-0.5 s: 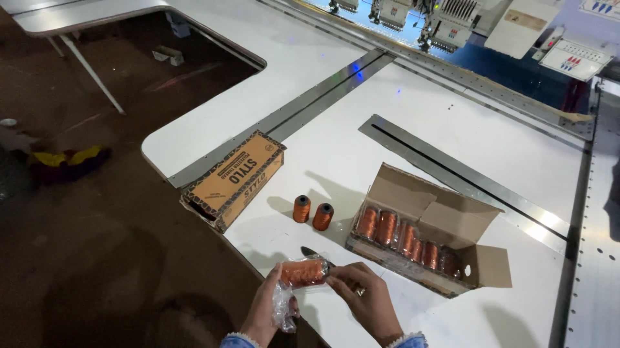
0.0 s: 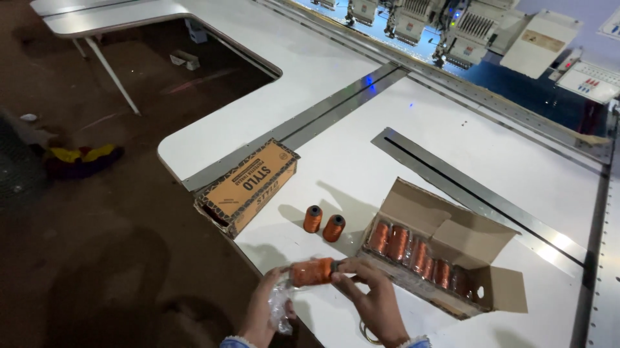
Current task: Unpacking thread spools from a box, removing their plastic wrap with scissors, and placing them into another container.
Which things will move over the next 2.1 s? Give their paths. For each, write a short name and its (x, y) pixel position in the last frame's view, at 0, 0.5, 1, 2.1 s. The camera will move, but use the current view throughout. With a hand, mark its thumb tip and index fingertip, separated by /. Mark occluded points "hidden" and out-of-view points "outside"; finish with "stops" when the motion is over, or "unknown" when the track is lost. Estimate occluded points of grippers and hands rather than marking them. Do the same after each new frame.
orange thread spool: (313, 272) (300, 238) (288, 225) (295, 225)
clear plastic wrap: (280, 303) (207, 279) (213, 275) (283, 291)
left hand: (278, 269)/(290, 269) (200, 252)/(207, 260) (218, 261)/(205, 264) (289, 278)/(289, 268)
right hand: (333, 277)/(334, 275) (315, 236)/(313, 231) (302, 228)/(294, 218) (346, 245)/(347, 242)

